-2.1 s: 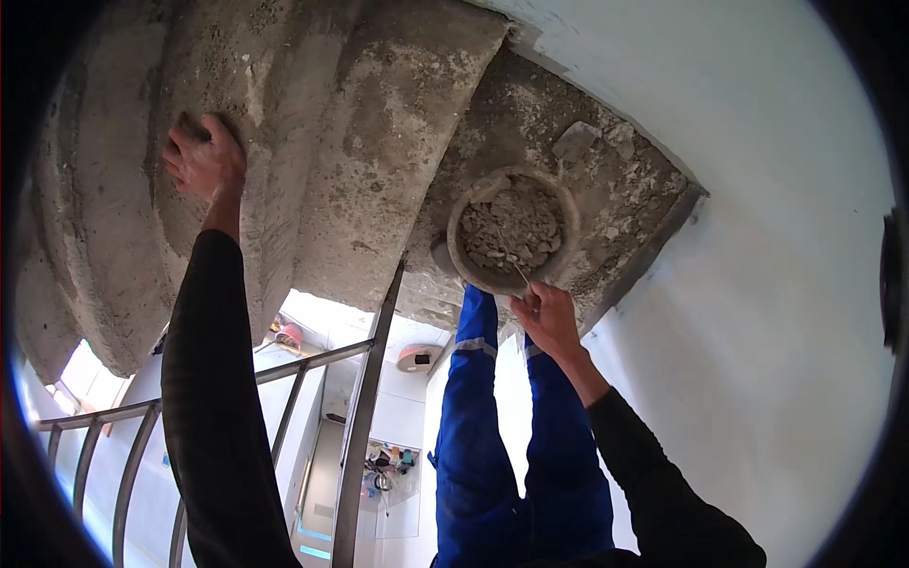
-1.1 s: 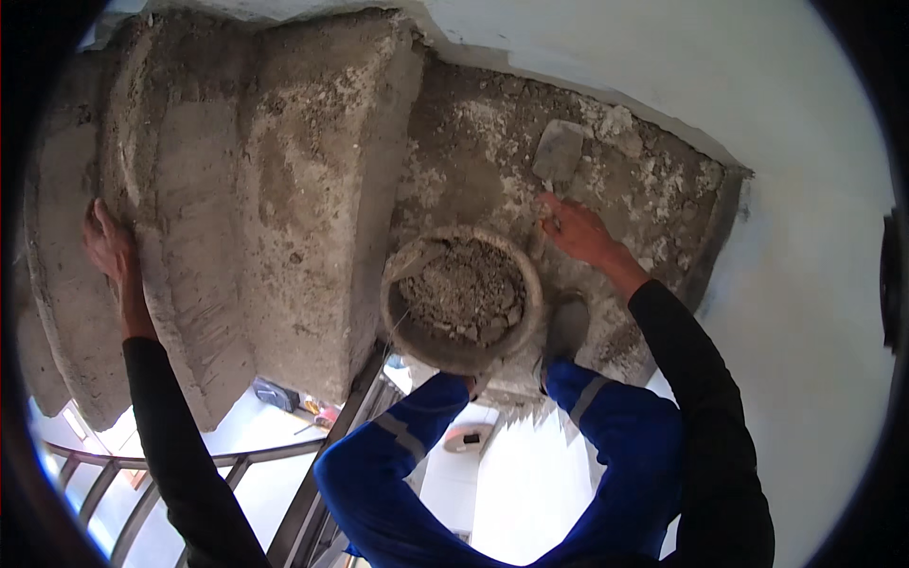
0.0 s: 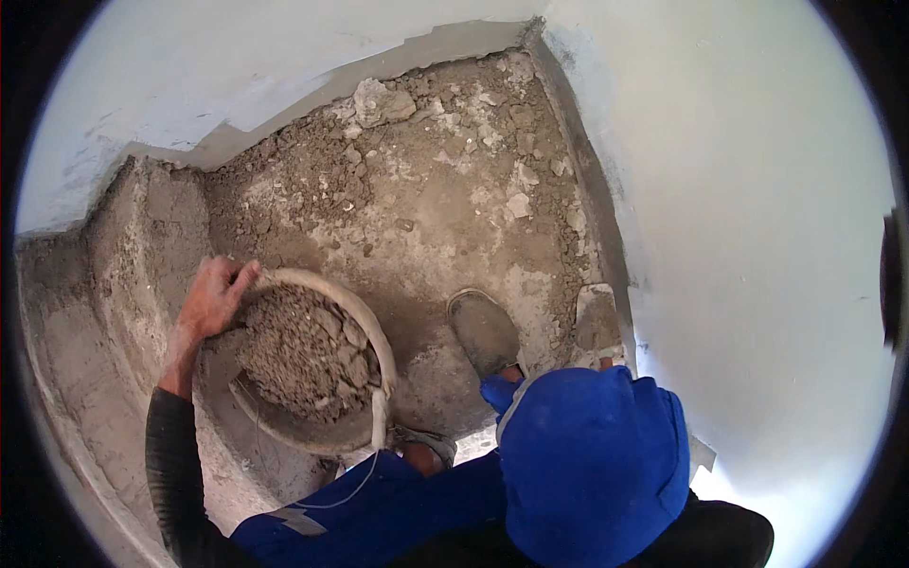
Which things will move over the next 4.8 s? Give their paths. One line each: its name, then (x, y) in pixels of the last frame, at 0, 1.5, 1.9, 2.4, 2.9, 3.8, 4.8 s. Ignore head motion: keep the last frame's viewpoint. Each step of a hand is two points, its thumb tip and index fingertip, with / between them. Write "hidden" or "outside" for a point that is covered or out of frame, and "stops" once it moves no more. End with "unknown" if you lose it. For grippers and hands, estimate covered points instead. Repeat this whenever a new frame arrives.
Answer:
metal trowel with wooden handle: (598, 324) (538, 96) (503, 106) (470, 114) (404, 153) (301, 231) (427, 130)
large pale chunk of concrete: (382, 104) (382, 104) (382, 104) (382, 104) (382, 104) (223, 225) (299, 388)
left hand: (258, 266)/(236, 285) (253, 239)/(253, 246) (249, 237)/(251, 241) (260, 233)/(260, 241) (265, 189)/(251, 165) (211, 244)/(214, 259) (240, 275)/(241, 274)
right hand: (572, 364)/(587, 356) (538, 138)/(555, 123) (503, 149)/(508, 148) (464, 155)/(467, 161) (414, 184)/(418, 183) (387, 258)/(375, 236) (427, 168)/(428, 172)

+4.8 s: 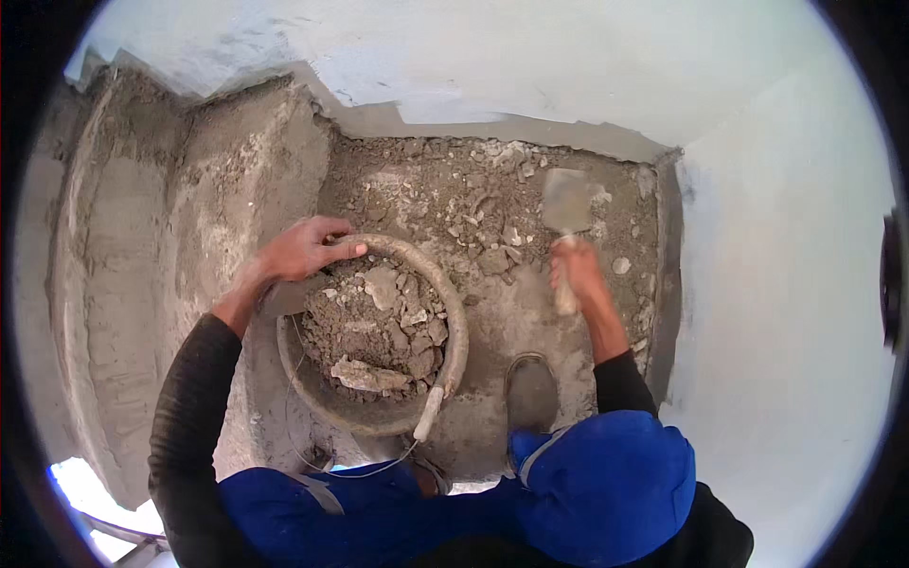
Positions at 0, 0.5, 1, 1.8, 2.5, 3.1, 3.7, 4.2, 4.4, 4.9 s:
metal trowel with wooden handle: (567, 207) (539, 217) (562, 251) (639, 364) (617, 459) (609, 444) (604, 465) (615, 412) (610, 465) (609, 434)
left hand: (364, 246)/(354, 244) (364, 255)/(348, 252) (387, 248)/(377, 238) (377, 243)/(367, 227) (360, 234)/(352, 211) (348, 232)/(339, 199) (356, 237)/(346, 207) (354, 238)/(344, 205) (354, 239)/(344, 205) (359, 246)/(349, 210)
right hand: (552, 240)/(551, 243) (537, 270)/(543, 261) (564, 313)/(581, 294) (607, 398)/(623, 390) (590, 494)/(590, 499) (593, 488)/(591, 490) (592, 495)/(590, 504) (600, 461)/(607, 461) (598, 496)/(595, 504) (602, 471)/(599, 479)

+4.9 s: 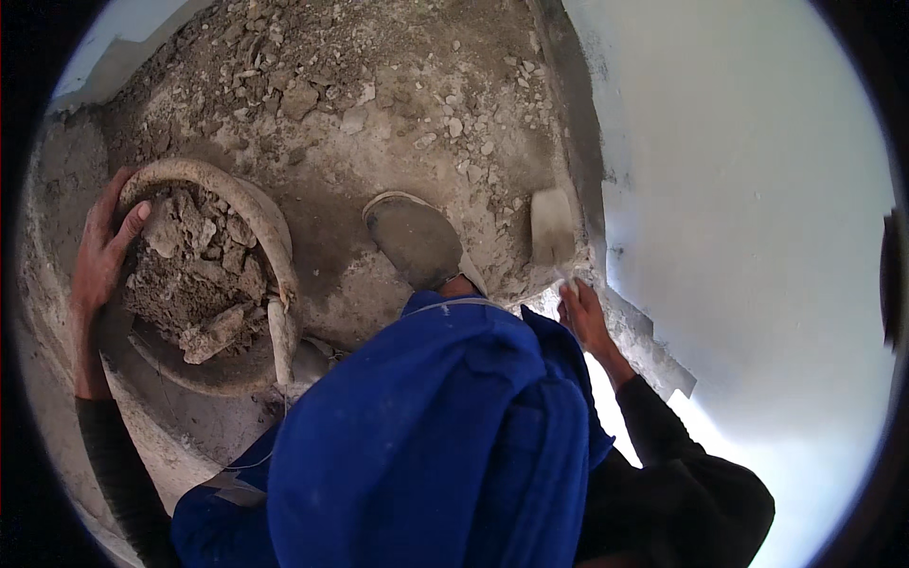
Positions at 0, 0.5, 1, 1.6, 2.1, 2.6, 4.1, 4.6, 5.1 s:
metal trowel with wooden handle: (552, 234) (543, 181) (531, 154) (524, 252) (555, 271) (567, 258) (465, 83) (509, 47) outside
left hand: (143, 202)/(128, 172) (143, 197)/(135, 168) (146, 197)/(140, 168) (144, 197)/(135, 167) (141, 195)/(131, 163) (152, 194)/(141, 162) (143, 187)/(148, 158) stops
right hand: (563, 282)/(564, 290) (543, 229)/(543, 232) (530, 227)/(545, 213) (542, 292)/(551, 280) (563, 307)/(571, 302) (547, 295)/(548, 303) (476, 151)/(494, 132) (497, 109)/(517, 88) (480, 37)/(501, 16)

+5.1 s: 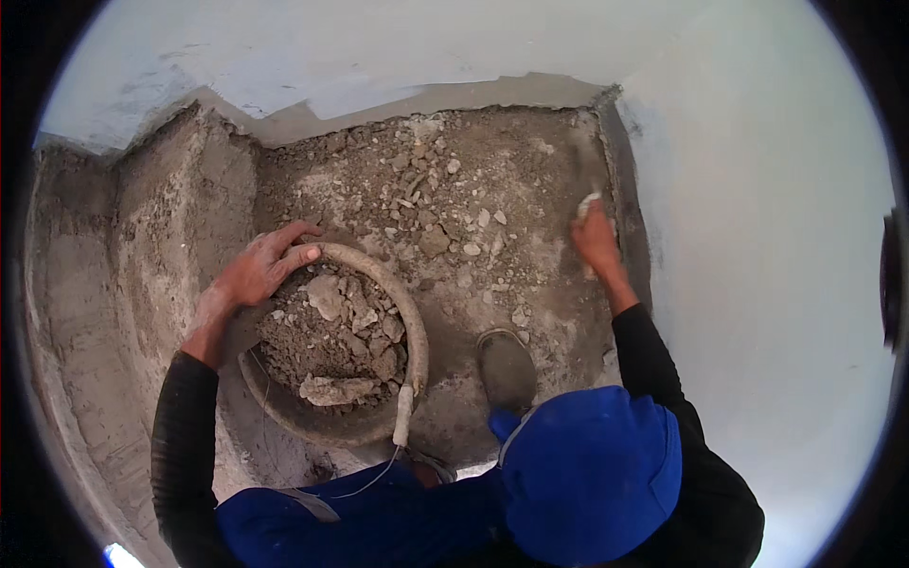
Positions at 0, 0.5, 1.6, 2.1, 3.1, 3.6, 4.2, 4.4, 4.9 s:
metal trowel with wooden handle: (587, 170) (584, 149) (522, 238) (519, 252) (416, 216) (595, 177) (541, 164) (483, 181) (474, 131)
right hand: (575, 219)/(592, 202) (555, 175)/(555, 177) (513, 286)/(514, 289) (515, 305)/(518, 305) (466, 297)/(465, 288) (568, 228)/(581, 216) (536, 224)/(548, 205) (517, 239)/(516, 212) (529, 165)/(523, 148)

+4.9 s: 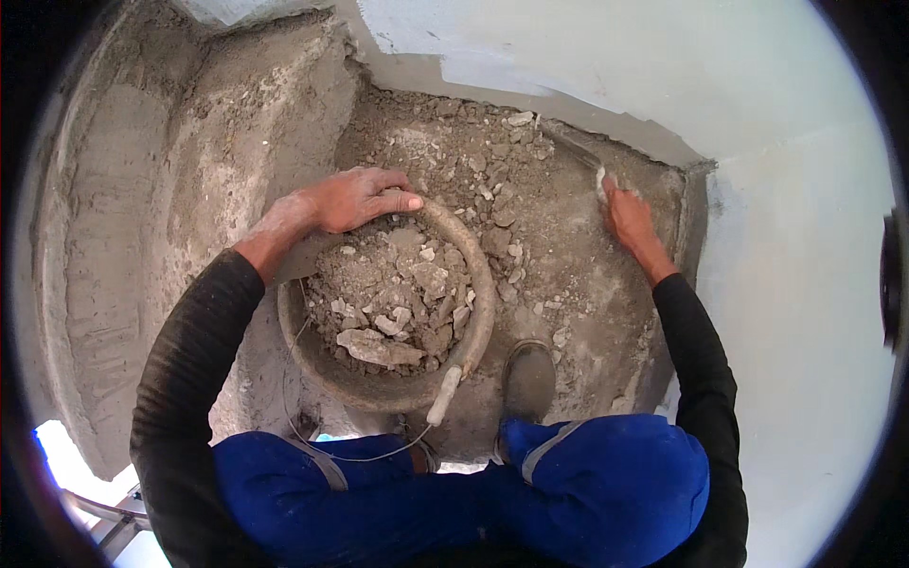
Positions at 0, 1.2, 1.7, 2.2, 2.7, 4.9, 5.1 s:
metal trowel with wooden handle: (577, 151) (550, 142) (487, 97) (429, 106) (402, 90) (393, 84) (407, 106)
left hand: (421, 201)/(410, 200) (419, 201)/(408, 196) (285, 88)/(256, 70) (283, 90)/(253, 70) (283, 90)/(255, 70) stops
right hand: (614, 202)/(614, 184) (589, 193)/(584, 173) (531, 149)/(533, 128) (477, 125)/(477, 115) (458, 117)/(462, 111) (456, 91)/(456, 86) (453, 91)/(452, 85)

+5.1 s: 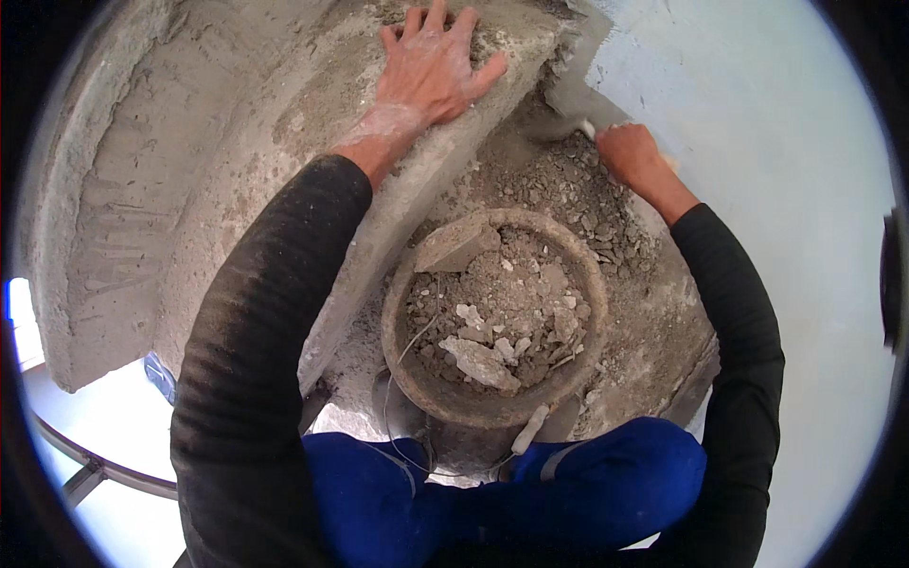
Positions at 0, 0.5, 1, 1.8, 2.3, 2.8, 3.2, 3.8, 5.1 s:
metal trowel with wooden handle: (558, 128) (555, 112) (565, 131) (565, 125) (562, 129) (620, 158) (599, 177) (681, 235) (659, 259)
left hand: (502, 58)/(475, 16) (504, 59)/(475, 16) (502, 57)/(473, 11) (499, 56)/(476, 15) (501, 55)/(475, 16) (494, 49)/(468, 8) (491, 51)/(466, 16) (490, 52)/(468, 17) (476, 45)/(453, 17)
right hand: (607, 140)/(607, 134) (600, 153)/(603, 145) (605, 159)/(606, 150) (594, 171)/(593, 162) (606, 158)/(608, 151) (657, 216)/(659, 203) (634, 225)/(634, 212) (678, 287)/(689, 280) (623, 346)/(635, 339)

